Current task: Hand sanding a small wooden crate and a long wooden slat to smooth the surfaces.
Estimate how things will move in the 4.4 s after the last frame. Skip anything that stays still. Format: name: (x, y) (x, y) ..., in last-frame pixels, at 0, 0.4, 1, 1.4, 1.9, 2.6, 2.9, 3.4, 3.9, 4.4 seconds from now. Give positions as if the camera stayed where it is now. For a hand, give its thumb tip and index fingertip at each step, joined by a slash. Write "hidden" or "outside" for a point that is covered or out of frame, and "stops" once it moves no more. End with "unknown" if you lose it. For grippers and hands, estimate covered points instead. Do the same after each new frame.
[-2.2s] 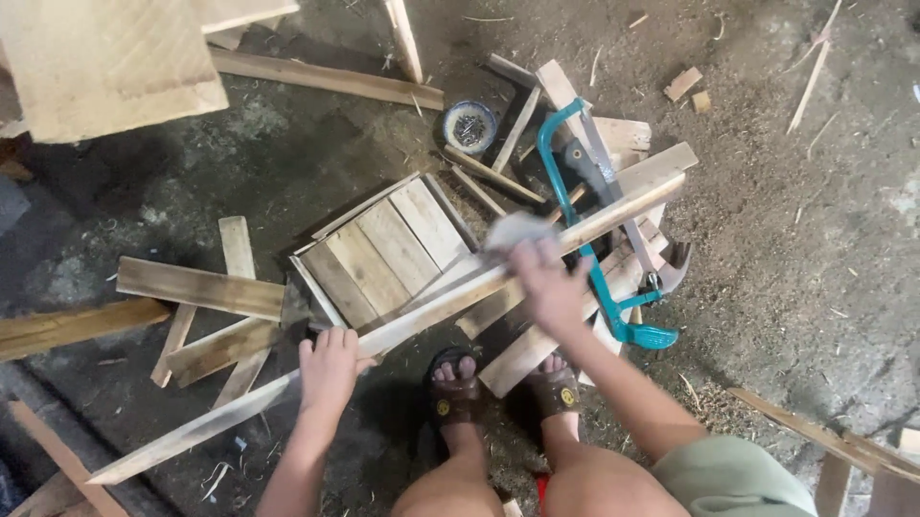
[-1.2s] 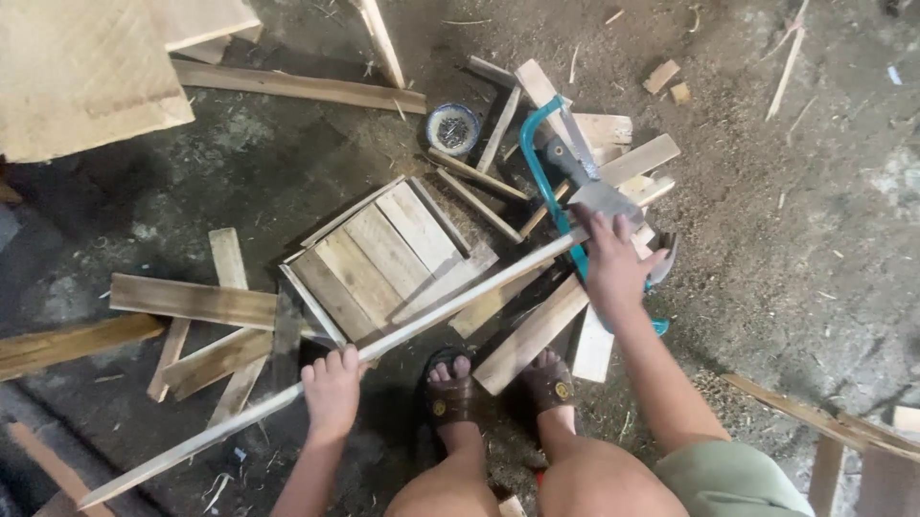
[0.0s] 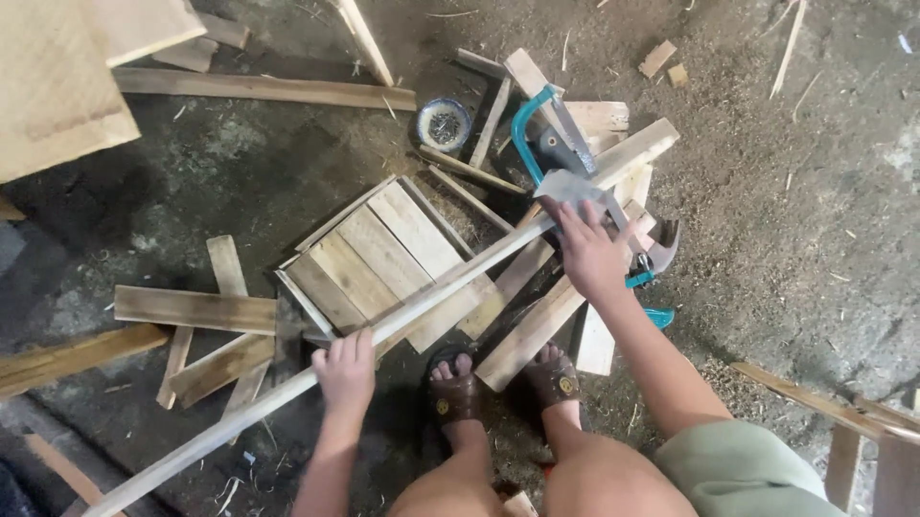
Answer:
long pale wooden slat: (385, 330) (407, 322) (439, 330) (435, 325) (442, 330) (415, 320) (426, 316) (418, 318) stops
grey piece of sandpaper: (571, 195) (567, 200) (573, 206) (569, 206) (585, 202) (622, 195) (513, 263) (482, 263) (475, 261) (496, 239)
left hand: (376, 340)/(369, 331) (394, 342)/(386, 329) (412, 353)/(402, 323) (377, 383)/(335, 372) (360, 408)/(330, 421) (318, 342)/(310, 373) (322, 352)/(314, 376) (323, 357)/(318, 381) (331, 360)/(328, 385) (331, 360)/(329, 387)
right hand: (559, 234)/(556, 209) (558, 235)/(554, 212) (562, 246)/(558, 214) (559, 247)/(557, 216) (565, 241)/(567, 213) (604, 239)/(606, 207) (521, 274)/(492, 276) (501, 286)/(484, 265) (500, 282)/(474, 267) (509, 247)/(486, 256)

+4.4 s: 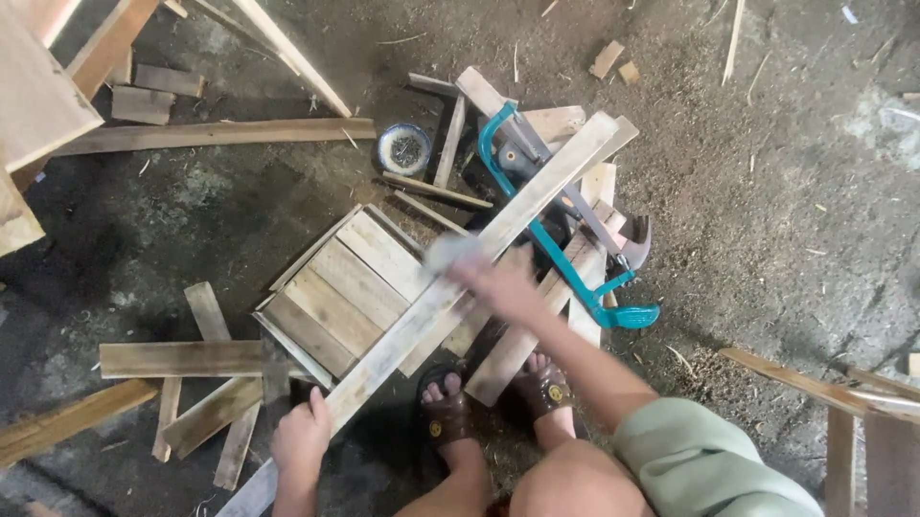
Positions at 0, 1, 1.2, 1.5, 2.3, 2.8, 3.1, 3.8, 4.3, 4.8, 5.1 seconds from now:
grey piece of sandpaper: (456, 257) (513, 201) (501, 216) (530, 192) (509, 177) (495, 193) (501, 210) (490, 221) (531, 216) (499, 274) (561, 249)
left hand: (316, 393)/(318, 420) (317, 395)/(318, 424) (319, 396)/(321, 425) (317, 398)/(318, 424) (318, 400)/(318, 428) (319, 396)/(320, 425) (335, 408)/(313, 429) (330, 399)/(300, 402) (331, 398)/(305, 394) (325, 414)/(307, 396) (350, 410)/(310, 385)
right hand: (467, 265)/(451, 273) (501, 237)/(489, 220) (494, 253)/(485, 226) (521, 240)/(514, 208) (493, 220)/(489, 188) (490, 233)/(483, 209) (493, 247)/(494, 222) (476, 265)/(474, 231) (523, 252)/(516, 228) (508, 324)/(482, 288) (556, 279)/(538, 260)

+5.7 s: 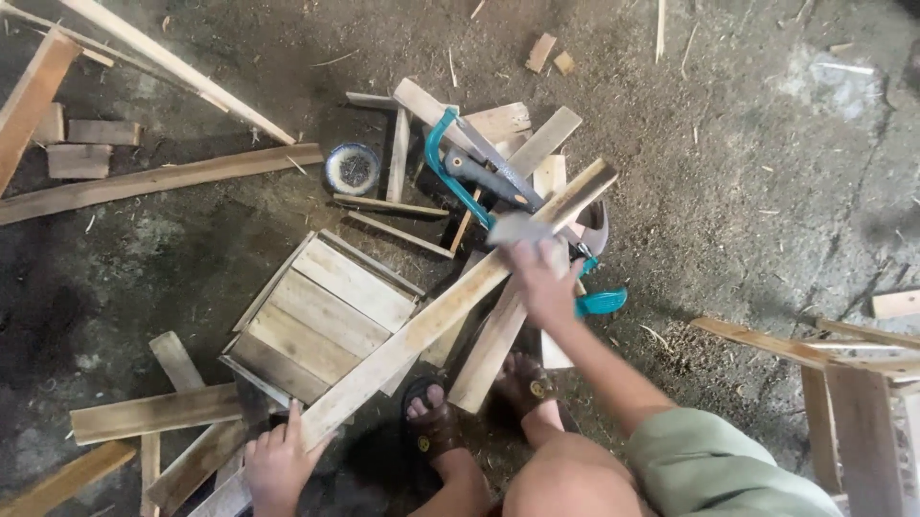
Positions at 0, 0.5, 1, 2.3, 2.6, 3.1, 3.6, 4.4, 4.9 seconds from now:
long pale wooden slat: (385, 360) (390, 352) (389, 361) (382, 366) (391, 357) (399, 341) (402, 346) (398, 345) (394, 346)
grey piece of sandpaper: (520, 233) (518, 230) (493, 249) (510, 210) (416, 311) (494, 217) (506, 216) (492, 223) (516, 204)
left hand: (326, 431)/(290, 402) (338, 435)/(295, 407) (349, 437)/(300, 403) (351, 432)/(299, 399) (354, 430)/(306, 395) (356, 426)/(306, 389) (354, 428)/(305, 391) (352, 428)/(303, 393) (348, 433)/(298, 398)
right hand: (513, 257)/(502, 248) (517, 272)/(512, 241) (499, 282)/(499, 255) (486, 245)/(493, 211) (434, 334)/(412, 312) (479, 257)/(479, 225) (492, 256)/(487, 230) (472, 264)/(473, 236) (496, 240)/(502, 211)

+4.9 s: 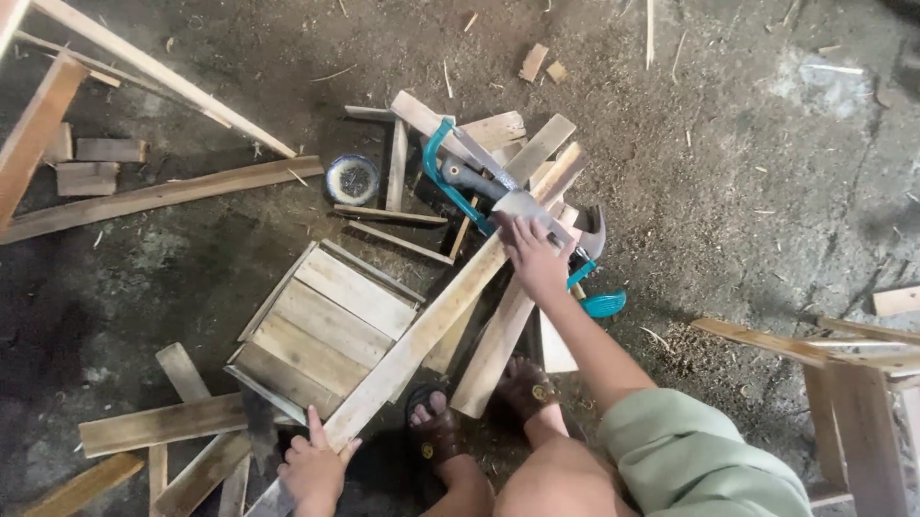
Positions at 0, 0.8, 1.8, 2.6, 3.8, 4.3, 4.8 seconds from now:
long pale wooden slat: (402, 356) (402, 359) (396, 364) (398, 367) (388, 373) (387, 372) (378, 378)
grey piece of sandpaper: (520, 214) (512, 242) (529, 221) (473, 274) (478, 261) (462, 282) (461, 291)
left hand: (358, 444)/(308, 409) (357, 445)/(307, 411) (360, 441)/(308, 408) (328, 462)/(308, 407) (323, 457)/(307, 405) (330, 460)/(307, 403) (318, 450)/(309, 403)
right hand: (502, 250)/(507, 221) (509, 272)/(506, 254) (515, 262)/(523, 232) (486, 308)/(470, 281) (485, 297)/(475, 268) (480, 298)/(469, 288) (482, 308)/(461, 293)

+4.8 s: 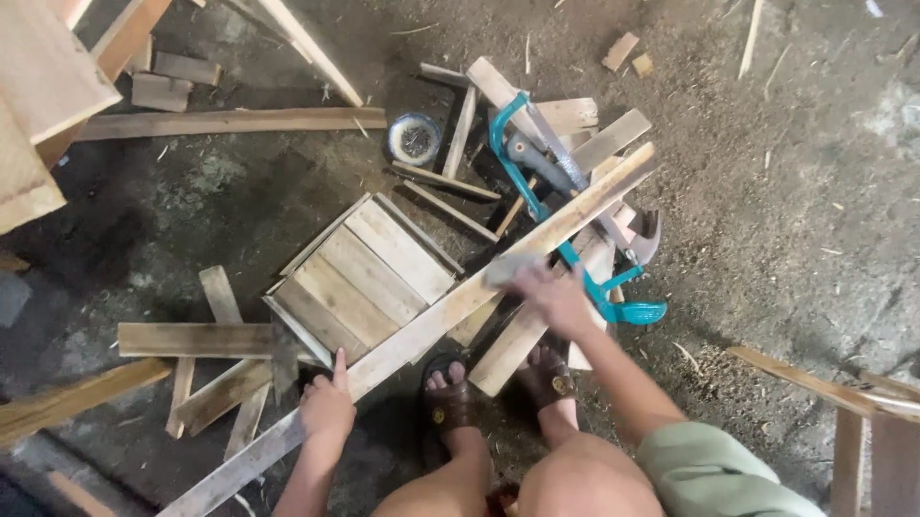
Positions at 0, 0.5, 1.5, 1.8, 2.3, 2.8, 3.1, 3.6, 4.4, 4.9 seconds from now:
grey piece of sandpaper: (515, 270) (524, 262) (603, 199) (566, 232) (628, 233) (619, 245) (581, 270) (635, 248) (597, 247) (561, 254)
left hand: (341, 396)/(339, 349) (365, 403)/(333, 351) (301, 397)/(285, 378) (294, 400)/(288, 371) (292, 399)/(292, 379) (299, 400)/(296, 376) (300, 399)/(297, 377) (307, 398)/(300, 377) (344, 398)/(305, 374) (344, 397)/(304, 373)
right hand: (533, 291)/(515, 272) (529, 300)/(525, 271) (586, 239)/(594, 209) (555, 262)/(544, 238) (618, 263)/(626, 242) (604, 284)/(604, 257) (578, 300)/(577, 278) (612, 281)/(621, 255) (582, 281)/(584, 260) (561, 288)/(555, 264)

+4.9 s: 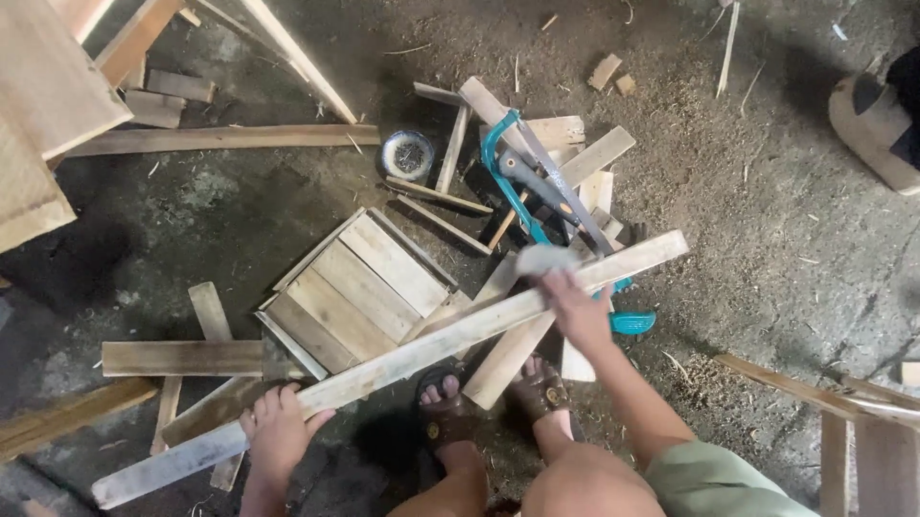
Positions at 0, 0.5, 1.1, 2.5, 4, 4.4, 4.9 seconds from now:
grey piece of sandpaper: (546, 263) (486, 299) (519, 291) (508, 296) (570, 258) (630, 235) (553, 272)
right hand: (547, 295)/(541, 272) (498, 335)/(490, 308) (529, 325)/(511, 301) (521, 331)/(511, 305) (571, 291)/(565, 268) (613, 268)/(623, 246) (557, 310)/(556, 281)

